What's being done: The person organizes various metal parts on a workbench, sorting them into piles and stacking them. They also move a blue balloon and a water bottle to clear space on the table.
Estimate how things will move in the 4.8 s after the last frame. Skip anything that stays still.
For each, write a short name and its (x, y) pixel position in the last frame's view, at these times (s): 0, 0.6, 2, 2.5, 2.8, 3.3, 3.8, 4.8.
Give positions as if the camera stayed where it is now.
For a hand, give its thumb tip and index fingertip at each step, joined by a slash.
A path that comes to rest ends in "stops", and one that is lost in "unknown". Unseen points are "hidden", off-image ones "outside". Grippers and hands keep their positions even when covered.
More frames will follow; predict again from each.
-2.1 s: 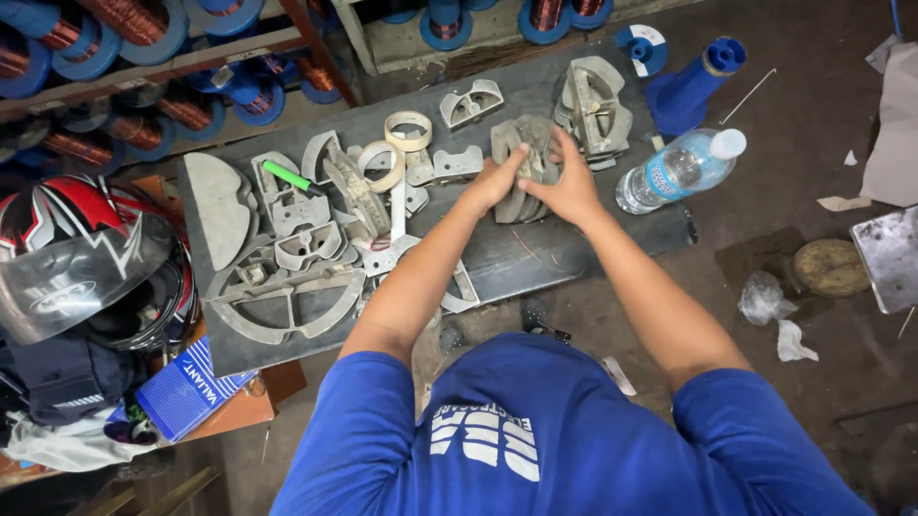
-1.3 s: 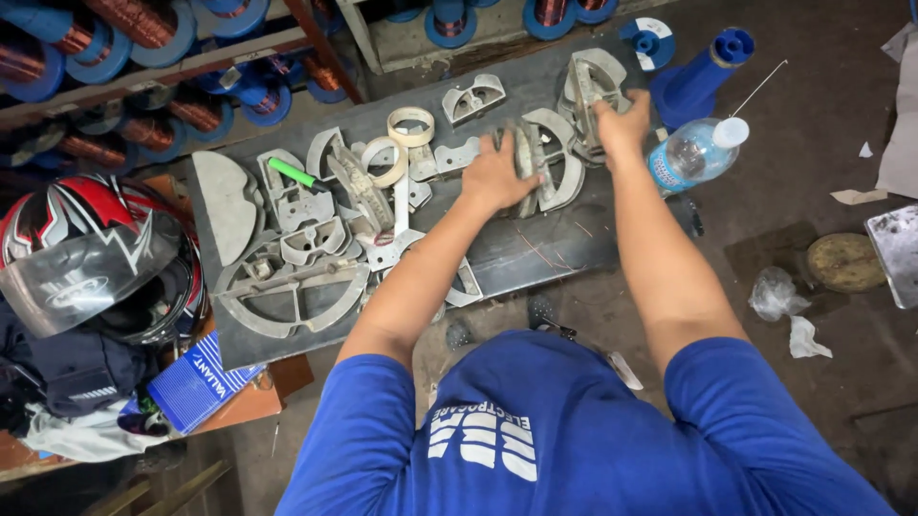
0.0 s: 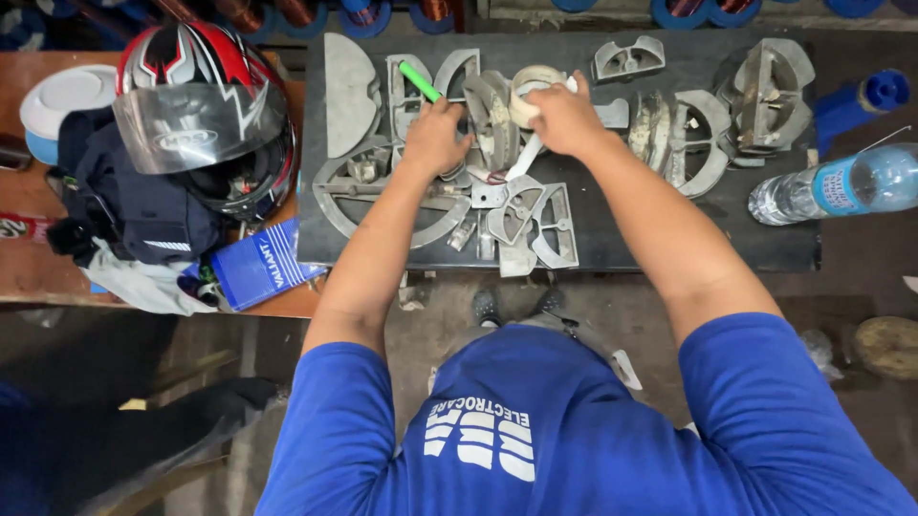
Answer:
pair of masking tape rolls: (535, 95) (561, 89) (488, 63) (276, 62) (296, 78) (299, 106) stops
curved metal former with tape residue: (488, 122) (488, 122) (488, 122) (483, 117) (484, 113) (490, 116) (492, 122) (486, 148)
left hand: (471, 137)/(460, 113) (472, 190)/(446, 110) (484, 55)/(490, 48) (290, 85)/(293, 76) (321, 105)/(305, 100) (306, 128)/(308, 116) (470, 114)/(498, 74) (483, 93)/(482, 86)
right hand: (531, 122)/(532, 119) (560, 116)/(564, 106) (492, 96)/(484, 64) (485, 88)/(482, 72) (490, 106)/(490, 77) (486, 100)/(493, 69) (552, 85)/(546, 56) (557, 124)/(561, 88)

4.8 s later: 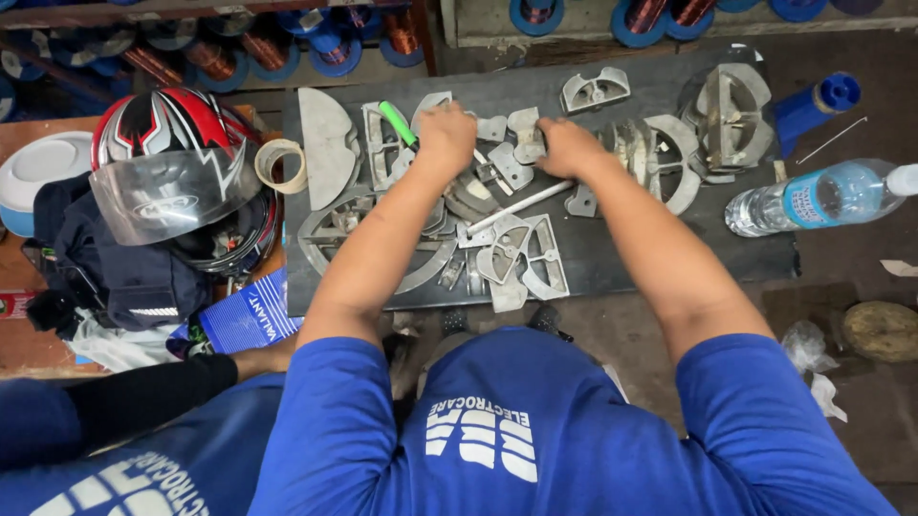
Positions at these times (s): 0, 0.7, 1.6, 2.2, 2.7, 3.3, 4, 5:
small notched metal block with tape: (526, 135) (559, 101) (606, 69) (511, 92) (519, 91) stops
small notched metal plate: (491, 129) (497, 102) (491, 97) (468, 101) (467, 94) (477, 107) (494, 107) (511, 118)
small notched metal plate: (509, 166) (509, 166) (509, 166) (509, 166) (506, 164) (493, 83) (494, 101) (512, 115)
left hand: (463, 136)/(461, 129) (496, 122)/(484, 105) (493, 101)/(488, 93) (458, 84)/(468, 90) (443, 66)/(475, 87) (463, 74)/(496, 77) (491, 92)/(489, 94) (486, 93)/(521, 97)
right hand: (538, 162)/(538, 127) (537, 128)/(571, 80) (576, 82)/(650, 51) (498, 94)/(545, 69) (501, 190)/(512, 146) (488, 115)/(493, 58) (572, 141)/(554, 137) (528, 97)/(522, 90)

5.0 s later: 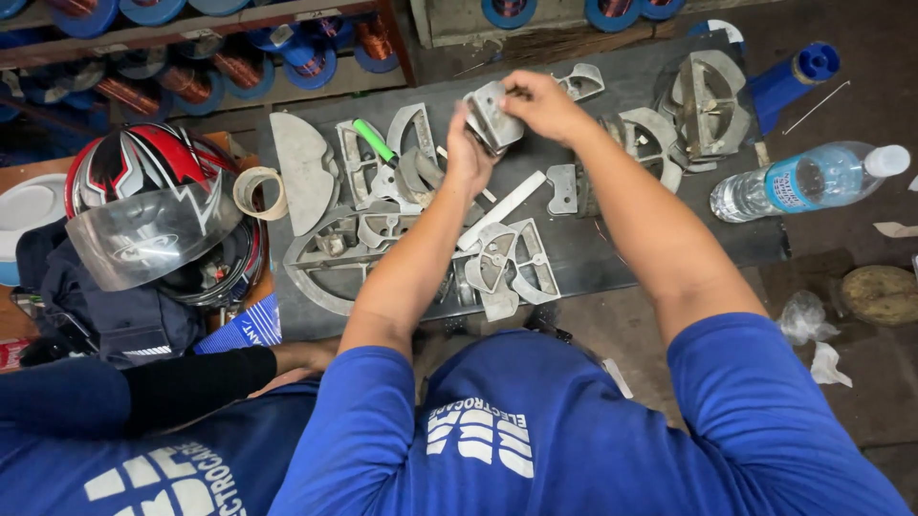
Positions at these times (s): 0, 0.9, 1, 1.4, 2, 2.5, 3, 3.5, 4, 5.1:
stack of curved metal formers: (595, 179) (595, 179) (595, 179) (595, 179) (595, 179) (595, 179) (595, 179) (595, 179) (595, 179) (616, 169)
small notched metal plate: (485, 126) (534, 145) (532, 145) (527, 146) (512, 136) (507, 133) stops
small notched metal plate: (562, 189) (562, 189) (562, 189) (562, 189) (562, 189) (562, 189) (544, 191) (498, 174) stops
left hand: (458, 102)/(494, 102) (521, 103)/(522, 91) (531, 133)/(525, 117) (513, 126)/(504, 121) (508, 143)/(489, 119) (501, 175)/(490, 119) (516, 165)/(496, 130) (509, 233)/(497, 219) (520, 306)/(548, 269) (607, 194)/(577, 133)
right hand: (500, 103)/(493, 97) (525, 153)/(538, 117) (518, 141)/(527, 130) (514, 139)/(531, 124) (521, 131)/(534, 122) (527, 168)/(530, 119) (548, 214)/(549, 158) (505, 188)/(516, 171) (505, 192)/(495, 130) (641, 176)/(654, 161)

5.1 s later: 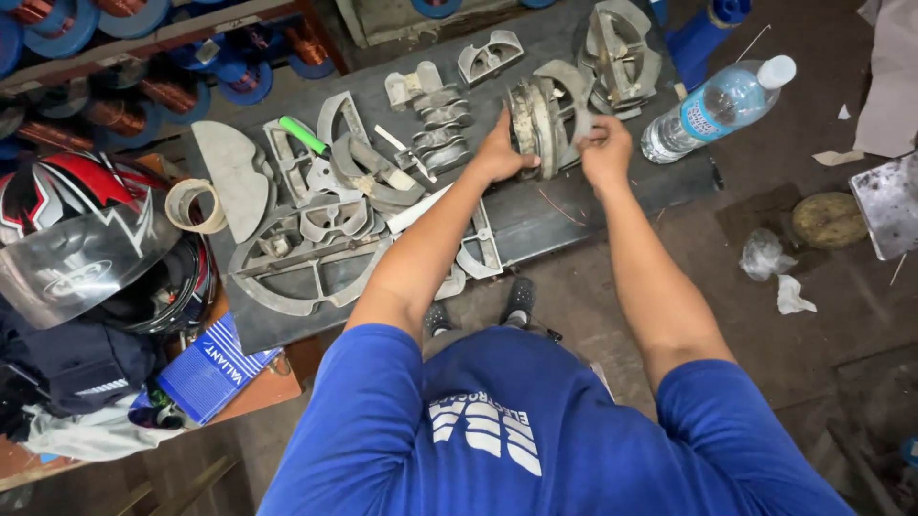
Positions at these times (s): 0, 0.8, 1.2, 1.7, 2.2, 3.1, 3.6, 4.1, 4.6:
stack of curved metal formers: (535, 129) (566, 102) (566, 103) (563, 106) (559, 118) (555, 106) (566, 94) stops
pile of large semicircular metal formers: (621, 54) (621, 51) (611, 54) (622, 55) (612, 52) (613, 58) (635, 56) (611, 52) (626, 72)
left hand: (547, 161)/(510, 107) (575, 137)/(516, 84) (583, 124)/(517, 76) (520, 99)/(499, 101) (518, 104)/(501, 90) (560, 159)/(499, 89) (572, 146)/(512, 69) (579, 138)/(567, 87) (565, 147)/(516, 84)
right hand: (579, 140)/(589, 122) (615, 71)/(660, 52) (621, 86)/(627, 79) (507, 136)/(506, 131) (594, 104)/(615, 64) (630, 58)/(631, 65) (636, 66)/(653, 48) (616, 100)/(633, 45) (610, 81)/(643, 68)

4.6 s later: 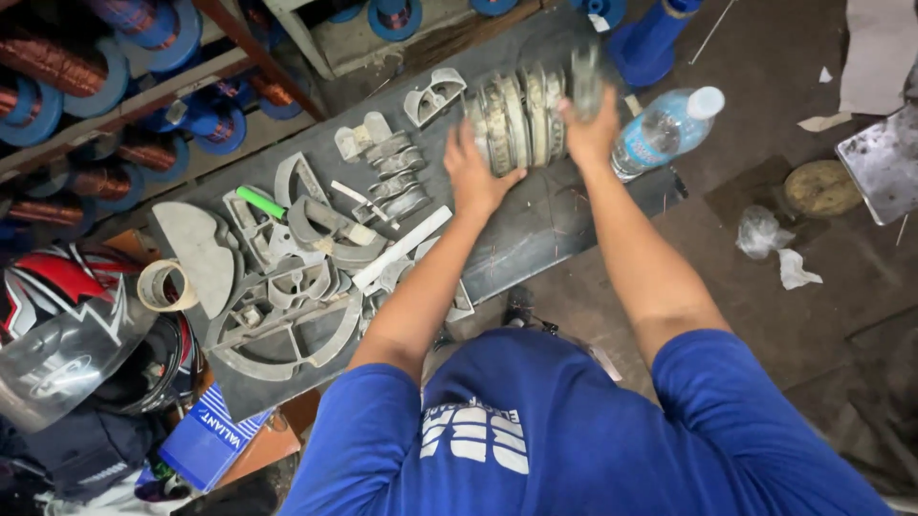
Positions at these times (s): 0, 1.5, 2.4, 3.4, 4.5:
clear water bottle with blue label: (664, 132) (656, 141) (193, 296) (151, 416) (161, 410)
stack of curved metal formers: (509, 123) (538, 75) stops
pile of large semicircular metal formers: (577, 89) (590, 50) stops
curved metal former with tape residue: (333, 232) (333, 232) (333, 232) (333, 232) (519, 111)
ribbed half-moon metal former: (301, 284) (301, 284) (301, 284) (301, 284) (310, 258)
left hand: (526, 171)/(466, 118) (490, 188)/(483, 146) (276, 327)/(170, 271) (199, 399)/(107, 440) (315, 277)/(295, 242)
right hand: (562, 99)/(594, 81) (649, 138)/(704, 71) (163, 326)/(146, 259) (339, 255)/(323, 233) (548, 102)/(543, 91)

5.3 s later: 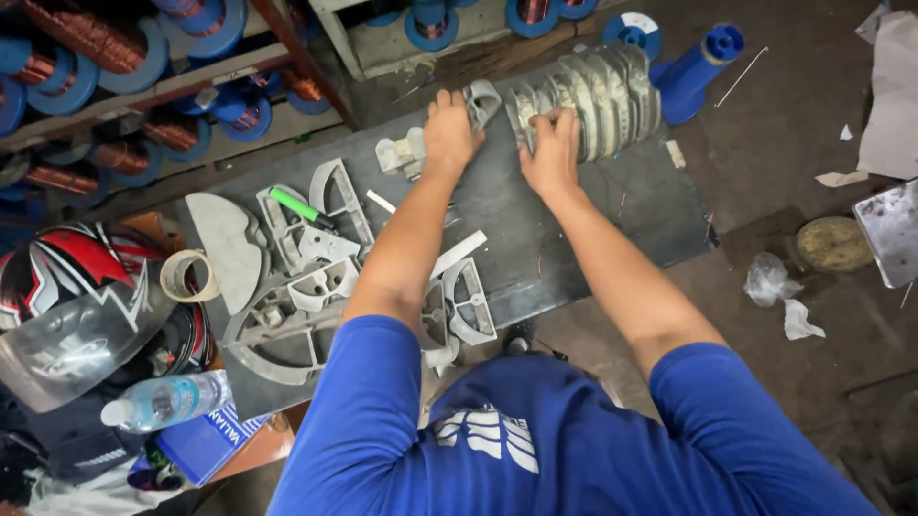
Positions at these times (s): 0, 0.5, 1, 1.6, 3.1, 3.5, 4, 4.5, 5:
small half-moon metal former: (480, 103) (488, 123) (470, 111) (458, 126) stops
small notched metal plate: (431, 172) (431, 172) (431, 172) (431, 172) (431, 172) (431, 172) (404, 200) (384, 215) hidden
ribbed half-moon metal former: (323, 284) (323, 284) (323, 284) hidden (342, 273) (341, 269) (343, 271) (318, 262) (375, 253)
tiny metal former block: hidden hidden hidden hidden (391, 209) (468, 177) (468, 174) (468, 174) hidden
left hand: (482, 134)/(458, 101) (481, 134)/(469, 128) (448, 108)/(454, 107) (382, 170)/(387, 147) (352, 293)/(335, 260) (351, 293)/(327, 256) (337, 299)/(328, 256) (316, 276)/(300, 242) (354, 228)/(397, 246)
right hand: (523, 142)/(533, 124) (519, 135)/(531, 126) (536, 175)/(532, 172) (482, 221)/(484, 187) (401, 218)/(395, 206) (471, 181)/(449, 163) (424, 245)/(400, 184) (405, 258)/(376, 201) (401, 251)/(376, 210)

